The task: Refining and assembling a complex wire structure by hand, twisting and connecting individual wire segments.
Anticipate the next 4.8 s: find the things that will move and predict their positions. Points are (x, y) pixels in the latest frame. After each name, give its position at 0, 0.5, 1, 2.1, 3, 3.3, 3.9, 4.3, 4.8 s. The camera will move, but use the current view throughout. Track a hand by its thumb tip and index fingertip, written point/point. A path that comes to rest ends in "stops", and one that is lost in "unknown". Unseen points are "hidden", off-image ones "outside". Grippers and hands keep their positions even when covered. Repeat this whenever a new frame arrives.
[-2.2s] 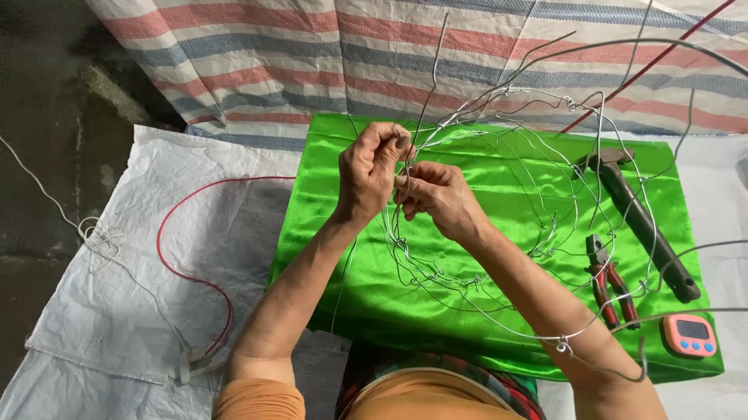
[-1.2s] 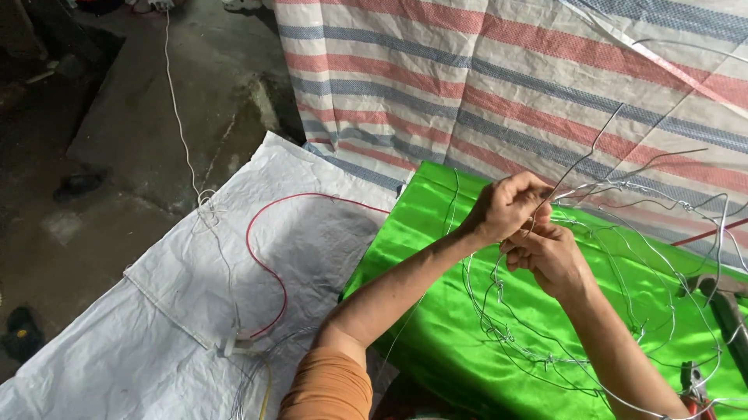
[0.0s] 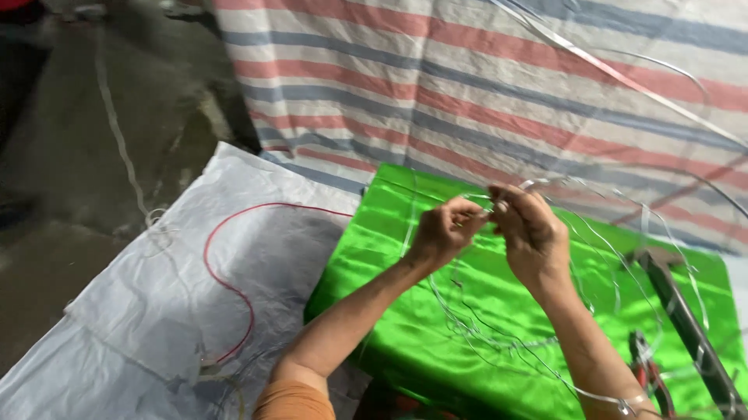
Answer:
silver wire basket frame: (559, 274) (570, 274) (568, 268) (550, 268) (548, 260) (567, 260) (570, 258) stops
left hand: (485, 221)/(483, 214) (484, 224)/(483, 225) (476, 222)/(485, 221) (455, 206)/(462, 203) (457, 332)/(451, 323) (569, 402)/(578, 374) (611, 400)/(624, 387) (626, 402)/(644, 381) (603, 337)/(579, 345)
right hand: (499, 203)/(494, 194) (510, 201)/(499, 197) (516, 208)/(512, 204) (507, 239)/(525, 196) (598, 380)/(586, 356) (615, 417)/(584, 378) (573, 406)/(565, 383) (601, 408)/(594, 398) (593, 395)/(589, 388)

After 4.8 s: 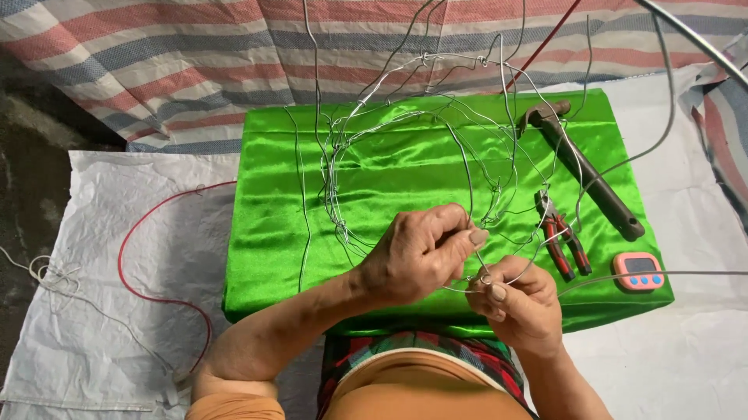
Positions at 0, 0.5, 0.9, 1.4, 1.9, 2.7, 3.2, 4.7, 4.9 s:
silver wire basket frame: (442, 169) (440, 167) (445, 158) (445, 162) (445, 164) (448, 175) (445, 168) (420, 183) (427, 182)
left hand: (478, 239)/(460, 256) (495, 196)/(522, 152) (489, 159)/(503, 123) (574, 188)/(584, 169) (679, 102)/(676, 81) (585, 108)/(571, 108) (620, 87)/(623, 41) (301, 224)/(305, 210) (314, 220)/(314, 209)
right hand: (494, 290)/(489, 287) (499, 283)/(493, 279) (499, 264)/(492, 261) (498, 292)/(476, 272) (644, 163)/(641, 132) (575, 169)/(576, 164) (572, 181)/(569, 153) (457, 398)/(478, 399) (403, 366)/(406, 363)

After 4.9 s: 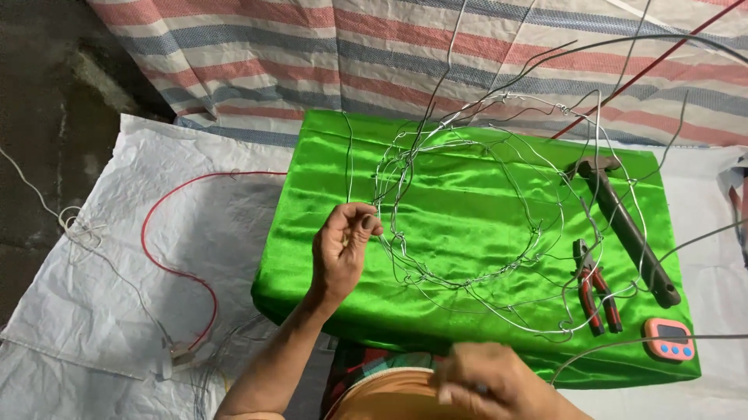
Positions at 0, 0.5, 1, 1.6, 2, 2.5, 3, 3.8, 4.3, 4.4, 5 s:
silver wire basket frame: (497, 208) (504, 209) (507, 210) (506, 213) (506, 210) (508, 212) (513, 214) (513, 215) (522, 216) stops
left hand: (375, 224)/(376, 213) (401, 240)/(409, 231) (399, 229)/(411, 225) (397, 225)/(408, 230) (398, 222)/(409, 230) (395, 225)/(402, 218) (420, 241)/(418, 223) (433, 220)/(453, 206) (451, 201)/(476, 179) (452, 178)/(484, 172) (456, 170)/(473, 144)
right hand: (447, 387)/(447, 385) (450, 248)/(419, 266) (422, 255)/(420, 268) (420, 257)/(419, 270) (423, 258)/(424, 271) (422, 257)/(419, 268) (422, 258)/(423, 270) (412, 256)/(414, 260) (411, 256)/(414, 260) (407, 256)/(410, 260) (407, 246)/(406, 255)

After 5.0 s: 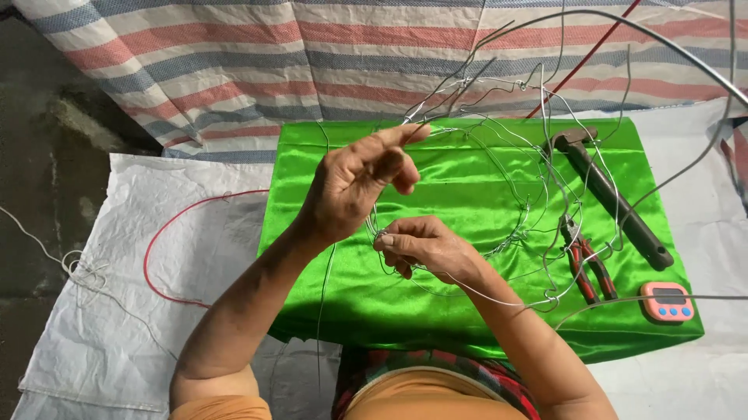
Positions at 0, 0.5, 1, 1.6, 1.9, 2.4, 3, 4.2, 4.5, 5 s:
silver wire basket frame: (482, 196) (478, 187) (487, 180) stops
left hand: (404, 160)/(422, 133) (503, 315)/(507, 299) (513, 309)/(522, 294) (512, 278)/(524, 256) (509, 325)/(518, 316) (523, 298)/(533, 294) (501, 287)/(510, 273) (493, 289)/(502, 276) (495, 291)/(512, 272) (513, 283)/(513, 276)
right hand: (383, 240)/(384, 250) (436, 330)/(427, 321) (538, 339)/(551, 317) (521, 308)/(519, 278) (523, 308)/(522, 282) (520, 296)/(518, 269) (507, 288)/(512, 258) (503, 304)/(514, 270) (510, 305)/(517, 273) (503, 297)/(506, 269)

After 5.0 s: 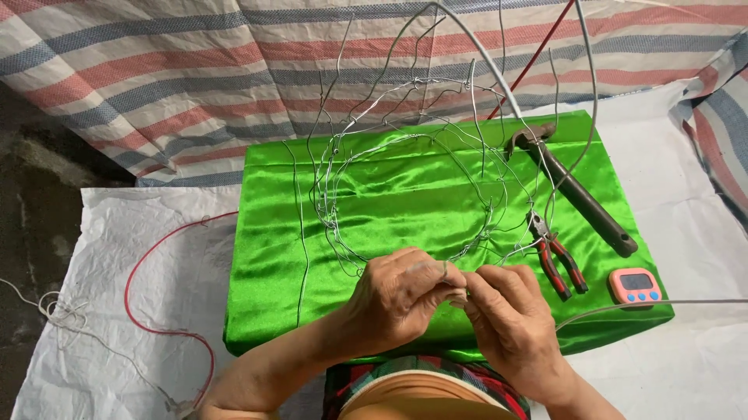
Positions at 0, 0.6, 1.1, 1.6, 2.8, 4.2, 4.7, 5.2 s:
silver wire basket frame: (428, 187) (424, 186) (424, 183) (422, 184) (415, 192) (412, 192) (430, 190) (421, 195)
left hand: (459, 289)/(456, 283) (452, 277)/(450, 263) (432, 285)/(436, 277) (441, 285)/(453, 238) (408, 364)/(397, 361) (340, 299)/(361, 289) (362, 254)/(374, 248) (371, 223)/(395, 227)
right hand: (459, 303)/(456, 274) (452, 299)/(445, 261) (451, 296)/(449, 272) (453, 299)/(454, 269) (442, 301)/(434, 287) (444, 305)/(435, 298) (441, 309)/(434, 294) (454, 304)/(449, 282)

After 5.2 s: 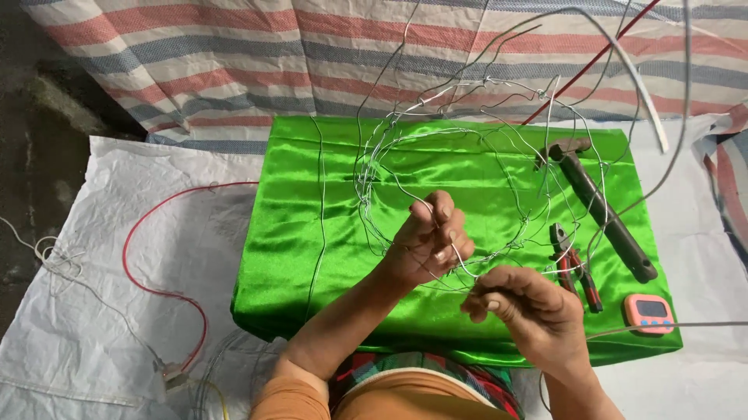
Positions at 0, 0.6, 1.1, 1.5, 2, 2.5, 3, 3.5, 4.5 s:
left hand: (414, 212)/(439, 219) (439, 276)/(430, 245) (442, 238)/(443, 240) (451, 214)/(431, 220) (441, 230)/(440, 205) (440, 232)/(440, 216) (451, 242)/(462, 227) (468, 263)/(487, 259) (440, 185)/(472, 217)
right hand: (488, 305)/(485, 282) (491, 306)/(494, 275) (477, 304)/(483, 266) (479, 294)/(488, 268) (487, 297)/(500, 264) (493, 289)/(510, 261) (498, 296)/(502, 275) (477, 317)/(468, 294) (488, 307)/(468, 289)

